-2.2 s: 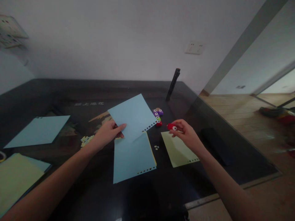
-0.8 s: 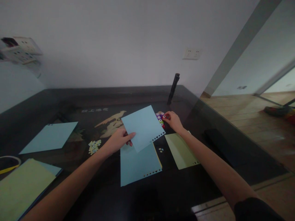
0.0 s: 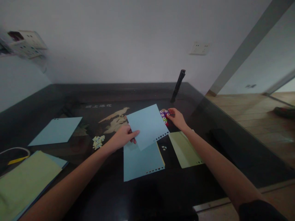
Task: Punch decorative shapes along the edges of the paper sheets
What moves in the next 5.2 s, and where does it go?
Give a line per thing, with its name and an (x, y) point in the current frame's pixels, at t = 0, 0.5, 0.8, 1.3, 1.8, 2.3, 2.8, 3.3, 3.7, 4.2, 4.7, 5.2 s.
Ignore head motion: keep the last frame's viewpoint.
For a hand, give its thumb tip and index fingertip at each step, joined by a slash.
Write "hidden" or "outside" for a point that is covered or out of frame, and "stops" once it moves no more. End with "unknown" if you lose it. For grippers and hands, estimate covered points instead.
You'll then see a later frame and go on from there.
light blue paper sheet: (148, 126) (148, 127) (148, 126) (169, 133) (195, 146) (192, 146) stops
left hand: (139, 132)/(136, 138) (139, 132)/(136, 139) (139, 133)/(137, 139) (151, 128)/(150, 121) (176, 137)/(174, 131) (173, 139)/(172, 136) (173, 140)/(171, 137) (173, 143)/(170, 142) (174, 151)/(171, 147) (174, 146)/(172, 145) (127, 138)/(128, 138) (127, 148)/(128, 139)
right hand: (167, 113)/(167, 110) (168, 113)/(168, 110) (162, 119)/(161, 118) (180, 127)/(179, 123) (204, 142)/(203, 136) (202, 144)/(202, 139) (203, 144)/(202, 139) (204, 143)/(203, 139) (203, 144)/(201, 140) (203, 141)/(202, 141) (183, 135)/(183, 133) (151, 142)/(150, 134)

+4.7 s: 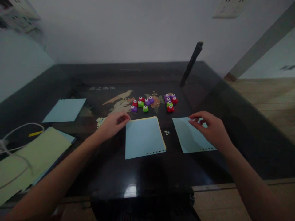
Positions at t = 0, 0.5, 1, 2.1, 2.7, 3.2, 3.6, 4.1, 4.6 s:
light blue paper sheet: (144, 137) (144, 137) (144, 137) (145, 136) (152, 126) (155, 125) (154, 124) (158, 125) (173, 113)
left hand: (129, 120)/(130, 121) (129, 130)/(130, 122) (131, 131)/(131, 122) (131, 130)/(129, 126) (135, 121)/(133, 122) (138, 127)/(136, 131) (138, 127)/(136, 131) (137, 125)/(137, 131) (136, 112)/(134, 106)
right hand: (189, 120)/(189, 119) (154, 126)/(154, 118) (153, 127)/(154, 118) (155, 126)/(152, 118) (163, 125)/(161, 124) (168, 126)/(166, 126) (166, 129)/(163, 126) (168, 127)/(166, 127) (181, 116)/(179, 115)

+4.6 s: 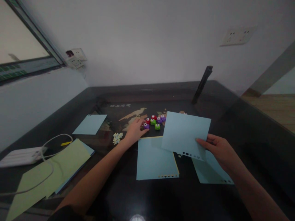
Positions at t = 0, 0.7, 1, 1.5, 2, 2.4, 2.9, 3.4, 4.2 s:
light blue paper sheet: (185, 134) (191, 130) (191, 130) (199, 125) (193, 125) (196, 122) (197, 121) (192, 125) (188, 129)
purple craft punch: (146, 126) (150, 123) (155, 130) (161, 136) (179, 151) stops
left hand: (148, 129)/(147, 124) (151, 125)/(151, 119) (153, 130)/(157, 124) (162, 137)/(162, 132) (185, 159)/(180, 150) (185, 159)/(182, 151) (185, 157)/(181, 152) (186, 156)/(182, 155) (184, 153)/(179, 158)
right hand: (195, 139)/(193, 137) (199, 137)/(198, 134) (200, 136)/(198, 134) (209, 135)/(209, 132) (204, 136)/(203, 132) (203, 138)/(207, 139) (204, 139)/(205, 137) (200, 141)/(202, 143) (197, 142)/(198, 143)

